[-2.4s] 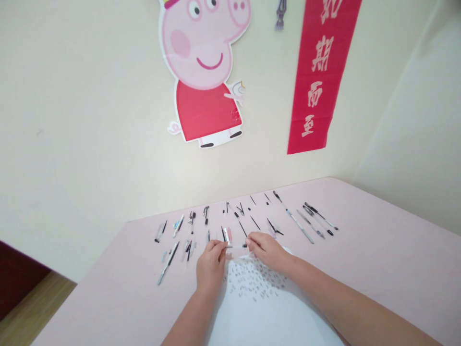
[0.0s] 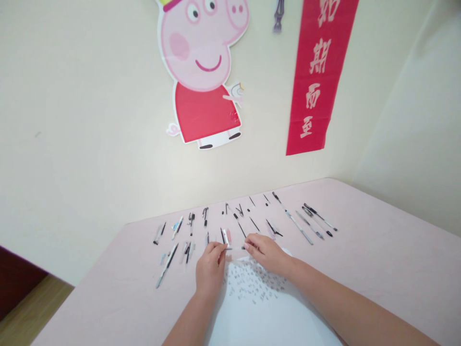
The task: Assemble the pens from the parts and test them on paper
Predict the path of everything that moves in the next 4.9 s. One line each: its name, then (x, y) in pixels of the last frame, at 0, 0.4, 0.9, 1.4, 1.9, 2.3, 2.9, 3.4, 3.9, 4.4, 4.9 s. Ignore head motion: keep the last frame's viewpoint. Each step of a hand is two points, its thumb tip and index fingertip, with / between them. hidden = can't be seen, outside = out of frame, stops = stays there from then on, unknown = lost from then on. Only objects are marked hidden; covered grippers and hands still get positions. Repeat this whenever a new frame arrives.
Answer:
clear pen with black end: (233, 249) (233, 249) (233, 249) (233, 248) (233, 249) (233, 248) (233, 249) (233, 249) (227, 257) (234, 252) (255, 252)
left hand: (223, 252)/(229, 247) (223, 252)/(229, 247) (223, 251)/(229, 247) (223, 252)/(229, 247) (224, 252)/(229, 247) (224, 252)/(229, 247) (222, 251)/(228, 248) (222, 251)/(227, 248) (232, 256)/(234, 250) (236, 257)/(238, 252) (223, 256)/(230, 251)
right hand: (246, 246)/(248, 252) (245, 246)/(251, 257) (246, 247)/(249, 254) (247, 251)/(247, 252) (246, 250)/(247, 253) (246, 249)/(248, 253) (244, 248)/(251, 256) (243, 243)/(249, 256) (241, 260)/(233, 253) (238, 261)/(237, 263) (247, 262)/(248, 268)

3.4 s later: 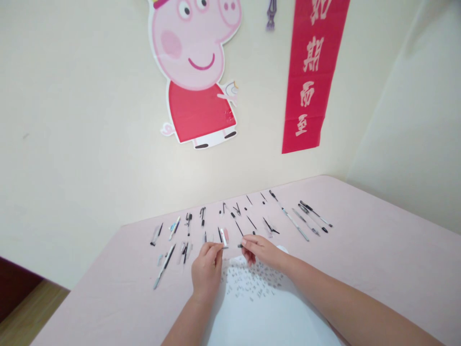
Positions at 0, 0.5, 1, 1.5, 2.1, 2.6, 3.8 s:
clear pen with black end: (230, 248) (224, 256) (230, 250) (252, 250) (251, 261) (239, 266) (235, 274)
left hand: (219, 250)/(224, 247) (229, 255)/(231, 248) (233, 255)/(235, 251) (220, 255)/(227, 250) (213, 302)/(228, 301) stops
right hand: (239, 242)/(245, 254) (238, 258)/(230, 251) (235, 260)/(234, 262) (243, 260)/(245, 266) (239, 281)/(237, 280) (229, 283)/(227, 283) (229, 289)/(225, 292)

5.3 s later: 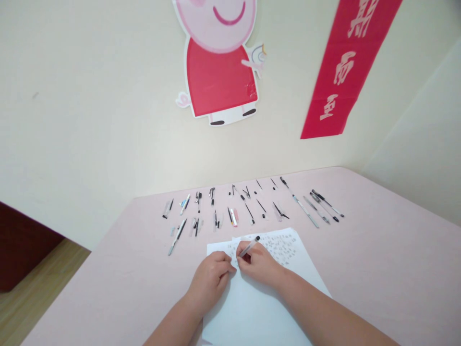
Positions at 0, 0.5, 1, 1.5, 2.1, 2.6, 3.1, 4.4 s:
clear pen with black end: (248, 248) (255, 240) (272, 230) (274, 251) (270, 254) (270, 255) (269, 255) (282, 241)
left hand: (224, 272)/(237, 275) (224, 272)/(237, 274) (225, 272)/(237, 275) (224, 271)/(237, 274) (233, 282)/(253, 280) (232, 283)/(254, 279) (232, 283)/(255, 278) (234, 279)/(254, 276)
right hand: (242, 259)/(239, 263) (244, 254)/(243, 254) (252, 235)/(254, 239) (261, 264)/(259, 264) (263, 267)/(260, 269) (263, 267)/(260, 270) (263, 268)/(260, 271) (266, 250)/(264, 249)

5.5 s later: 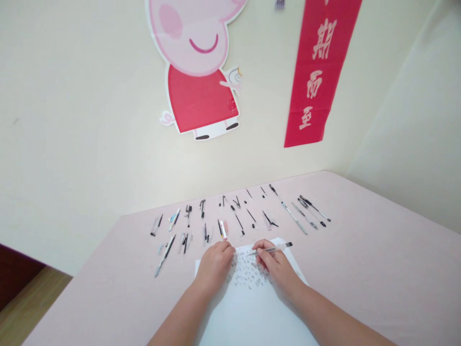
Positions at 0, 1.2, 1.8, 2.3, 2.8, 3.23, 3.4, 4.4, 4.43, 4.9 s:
clear pen with black end: (272, 250) (262, 252) (262, 252) (264, 251) (259, 248) (244, 244) (242, 246) (292, 194) (293, 194) (286, 194)
left hand: (231, 256)/(235, 256) (237, 257)/(241, 256) (237, 256)/(242, 256) (238, 257)/(242, 256) (233, 253)/(239, 252) (222, 247)/(228, 243) (219, 246)/(225, 243) (227, 249)/(229, 237) (227, 249)/(230, 238) (229, 253)/(234, 242)
right hand: (257, 249)/(254, 253) (251, 258)/(247, 252) (250, 257)/(247, 253) (250, 255)/(247, 253) (255, 247)/(252, 248) (258, 245)/(256, 244) (255, 250)/(252, 247) (298, 199)/(297, 203) (298, 197)/(298, 202) (291, 197)/(294, 199)

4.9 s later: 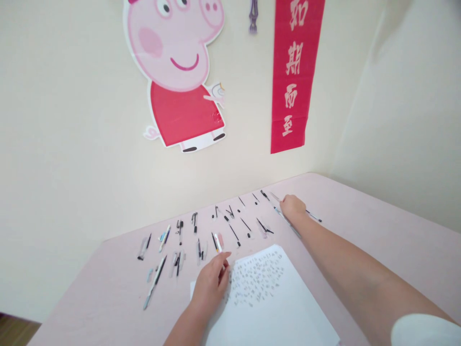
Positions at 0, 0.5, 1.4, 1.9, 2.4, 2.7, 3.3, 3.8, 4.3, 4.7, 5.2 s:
clear pen barrel: (261, 231) (261, 231) (261, 231) (261, 231) (260, 227) (260, 228) (259, 226) (232, 268) (226, 271) (216, 268) (220, 265)
left hand: (226, 269)/(231, 257) (226, 268)/(232, 257) (229, 268)/(234, 268) (230, 267)/(235, 270) (230, 268)/(235, 271) (229, 267)/(235, 270) (227, 267)/(233, 269) (229, 260)/(232, 257) (220, 254)/(225, 254) (218, 252)/(222, 252) (223, 256)/(228, 256)
right hand: (282, 202)/(285, 203) (282, 202)/(281, 203) (267, 222)/(265, 222) (264, 228)/(265, 231) (260, 231)/(266, 233) (261, 233)/(267, 234) (261, 232)/(266, 236) (236, 272)/(241, 275) (244, 255)/(244, 258) (261, 229)/(260, 233) (265, 231)/(261, 230)

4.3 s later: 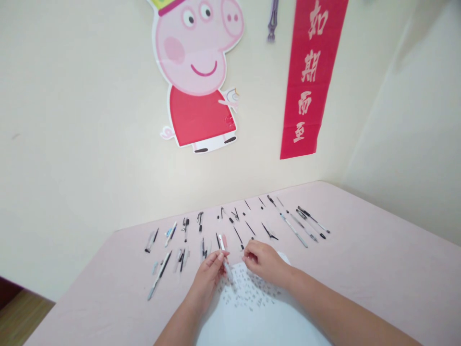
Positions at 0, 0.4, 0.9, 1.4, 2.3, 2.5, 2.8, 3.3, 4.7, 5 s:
clear pen barrel: (229, 272) (220, 267) (223, 265) (224, 259) (231, 265) (231, 266) (231, 266) (231, 264) stops
left hand: (224, 254)/(229, 255) (222, 252)/(226, 253) (227, 257)/(232, 257) (229, 258)/(232, 257) (238, 270)/(236, 270) (239, 271)/(237, 271) (239, 271)/(237, 271) (237, 269)/(237, 269) (230, 260)/(235, 265) (231, 260)/(236, 266)
right hand: (247, 258)/(247, 261) (266, 234)/(264, 238) (270, 237)/(266, 235) (271, 237)/(268, 240) (243, 259)/(240, 259) (241, 262)/(239, 262) (239, 264)/(237, 265) (242, 255)/(240, 258) (277, 236)/(275, 237) (274, 235)/(271, 235)

